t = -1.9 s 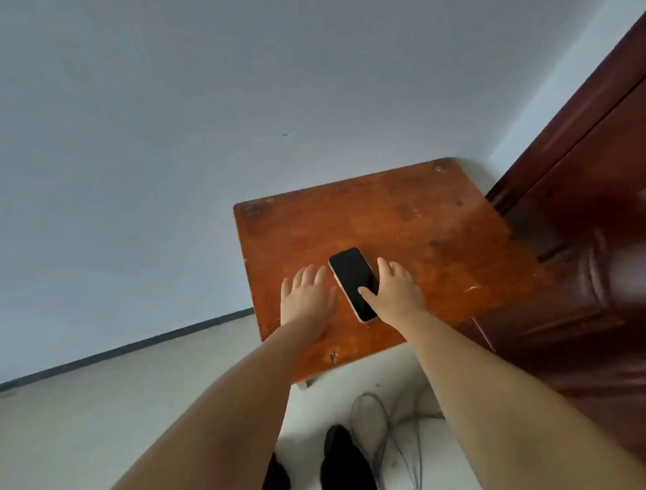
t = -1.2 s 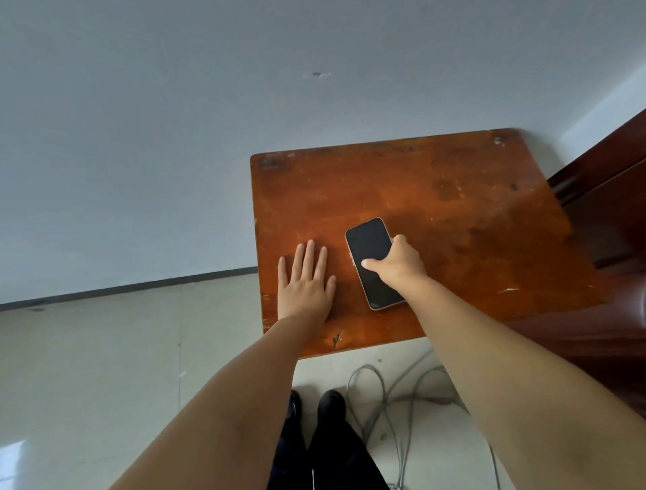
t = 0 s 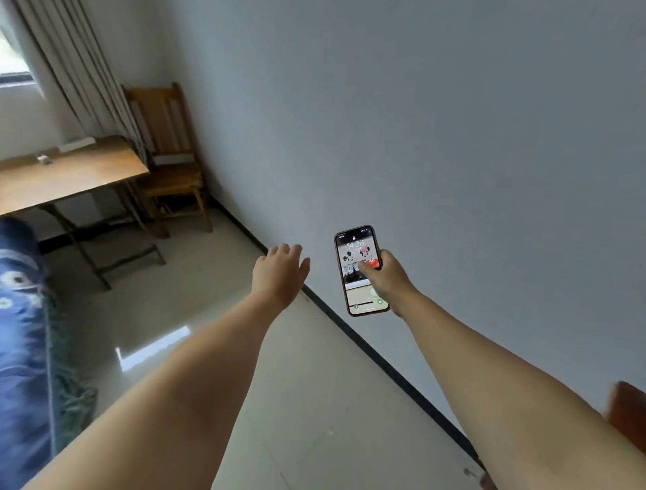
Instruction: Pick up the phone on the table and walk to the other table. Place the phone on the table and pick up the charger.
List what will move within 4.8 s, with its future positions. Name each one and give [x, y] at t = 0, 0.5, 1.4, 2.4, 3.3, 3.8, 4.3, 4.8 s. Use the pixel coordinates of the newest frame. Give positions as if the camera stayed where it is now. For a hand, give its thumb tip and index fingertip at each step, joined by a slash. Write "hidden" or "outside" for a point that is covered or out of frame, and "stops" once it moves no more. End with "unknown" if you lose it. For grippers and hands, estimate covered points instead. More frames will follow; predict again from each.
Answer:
black smartphone: [361, 271] [202, 217] [89, 152] [69, 139] [96, 166] stops
left hand: [304, 258]/[296, 253] [135, 219]/[128, 222] [31, 152]/[25, 155] [31, 142]/[29, 146] [71, 172]/[67, 169] [71, 170]/[65, 167] [48, 165]/[45, 167] [36, 163]/[37, 165]
right hand: [361, 263]/[363, 262] [197, 210]/[204, 210] [83, 146]/[89, 147] [68, 136]/[72, 138] [94, 163]/[103, 166] [94, 162]/[106, 161] [58, 158]/[38, 157] [56, 162]/[52, 162]

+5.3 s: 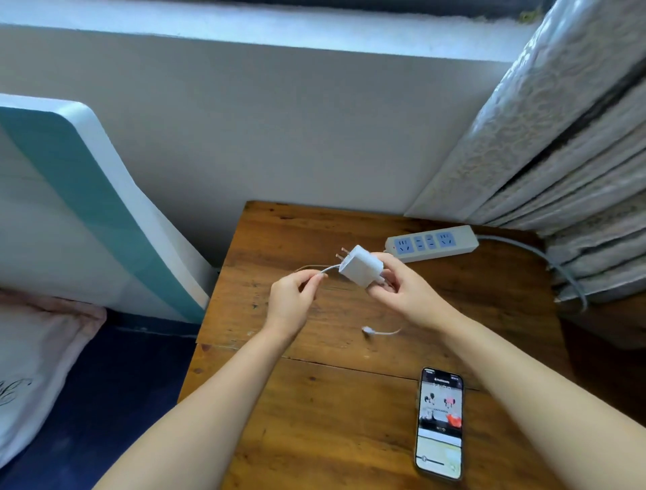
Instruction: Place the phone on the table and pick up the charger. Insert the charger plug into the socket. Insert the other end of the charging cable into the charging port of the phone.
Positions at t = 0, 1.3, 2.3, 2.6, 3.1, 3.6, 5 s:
black smartphone: [440, 423] [440, 423] [440, 423] [440, 423] [440, 423] [455, 414] [399, 322]
white charger plug: [360, 267] [429, 236] [425, 237] stops
white charging cable: [311, 267] [334, 337] [361, 313] [354, 325] [394, 359] [402, 381] [402, 407]
left hand: [319, 274]/[325, 276] [311, 279]/[326, 276] [346, 291]/[363, 296] [375, 356]/[380, 357] [422, 402]/[420, 398] [469, 397]/[446, 384] [382, 302]/[375, 293]
right hand: [363, 286]/[357, 258] [427, 226]/[428, 224] [402, 211]/[382, 225] [470, 222]/[448, 224] [568, 365]/[546, 360] [549, 392]/[529, 386] [445, 371]/[428, 368]

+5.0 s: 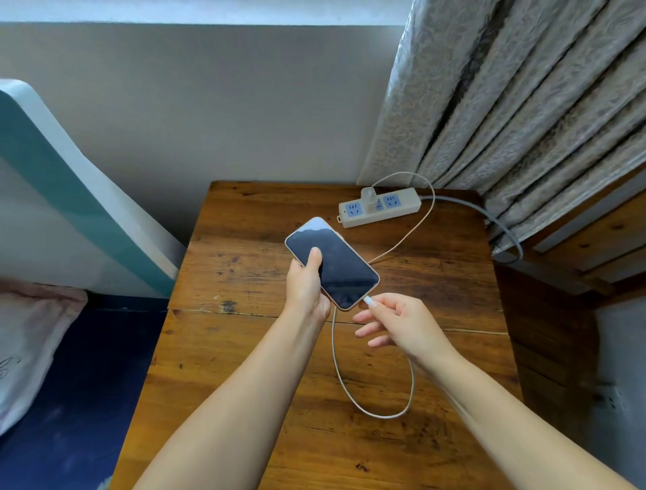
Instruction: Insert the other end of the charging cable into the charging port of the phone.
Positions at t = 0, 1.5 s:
black smartphone: [332, 264] [299, 278]
white charging cable: [334, 333] [298, 326]
left hand: [318, 250]/[315, 244] [260, 267]/[265, 265]
right hand: [367, 298]/[356, 299] [332, 278]/[329, 275]

